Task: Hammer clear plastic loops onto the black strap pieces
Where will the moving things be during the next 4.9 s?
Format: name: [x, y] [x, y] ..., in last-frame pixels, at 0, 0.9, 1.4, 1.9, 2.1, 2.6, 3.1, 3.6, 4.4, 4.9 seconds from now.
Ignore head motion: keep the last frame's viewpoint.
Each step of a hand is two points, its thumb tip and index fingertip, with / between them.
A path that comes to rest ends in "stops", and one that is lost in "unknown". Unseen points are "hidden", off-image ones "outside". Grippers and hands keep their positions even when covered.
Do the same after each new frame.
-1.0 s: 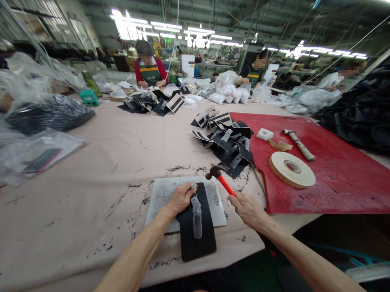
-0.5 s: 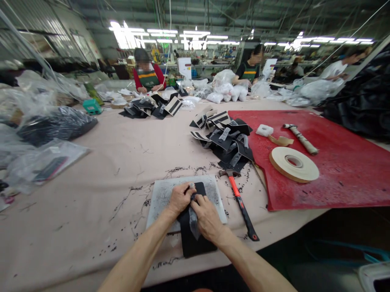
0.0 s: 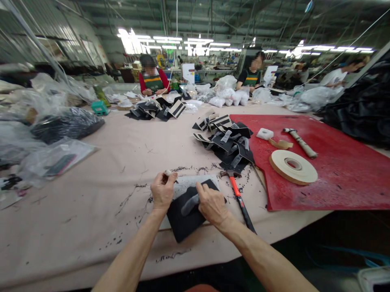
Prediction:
hammer with orange and black handle: [239, 198] [239, 198] [239, 198] [239, 199] [240, 200] [234, 198] [241, 185] [242, 195] hidden hidden
black strap piece with clear plastic loop: [190, 210] [202, 218] [203, 218] [206, 220] [206, 221] [206, 221] [206, 220] [205, 220] hidden hidden
small metal punch: [165, 178] [198, 184] [200, 185] [201, 187] [203, 187] [204, 188] [205, 187] [204, 188] hidden hidden
left hand: [175, 172]/[172, 176] [202, 184]/[202, 184] [202, 186]/[203, 185] [205, 189]/[205, 189] stops
right hand: [204, 198]/[197, 189] [202, 216]/[201, 202] [203, 215]/[202, 202] [239, 204]/[240, 200] [238, 201]/[237, 200] [236, 203]/[242, 208] [241, 193]/[245, 200] [241, 200]/[244, 206] unknown

